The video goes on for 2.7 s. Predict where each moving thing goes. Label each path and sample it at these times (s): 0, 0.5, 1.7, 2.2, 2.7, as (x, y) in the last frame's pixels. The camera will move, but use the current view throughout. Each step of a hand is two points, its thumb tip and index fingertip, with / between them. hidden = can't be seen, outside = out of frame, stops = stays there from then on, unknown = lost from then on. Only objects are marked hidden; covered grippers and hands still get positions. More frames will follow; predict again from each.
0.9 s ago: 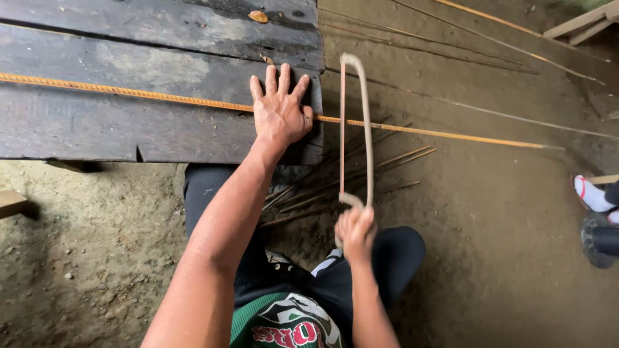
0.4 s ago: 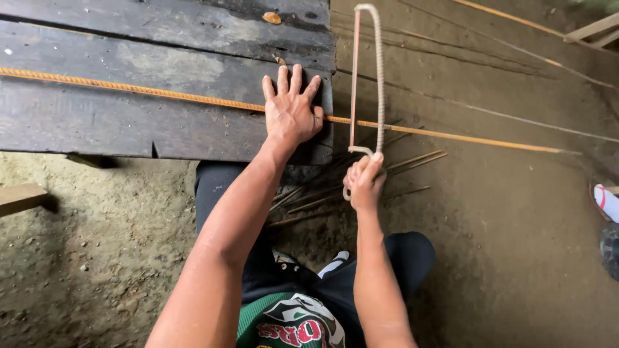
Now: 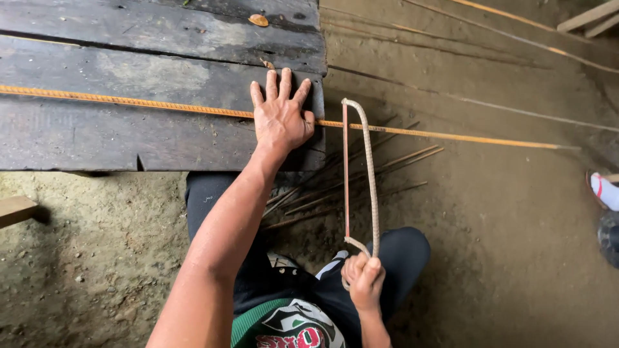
hacksaw with bent rebar frame: (371, 180) (369, 140) (362, 89) (368, 155) (365, 180)
right hand: (378, 256)/(360, 279) (375, 212)/(348, 233) (362, 151)/(347, 175) (375, 227)/(356, 220) (357, 255)/(353, 253)

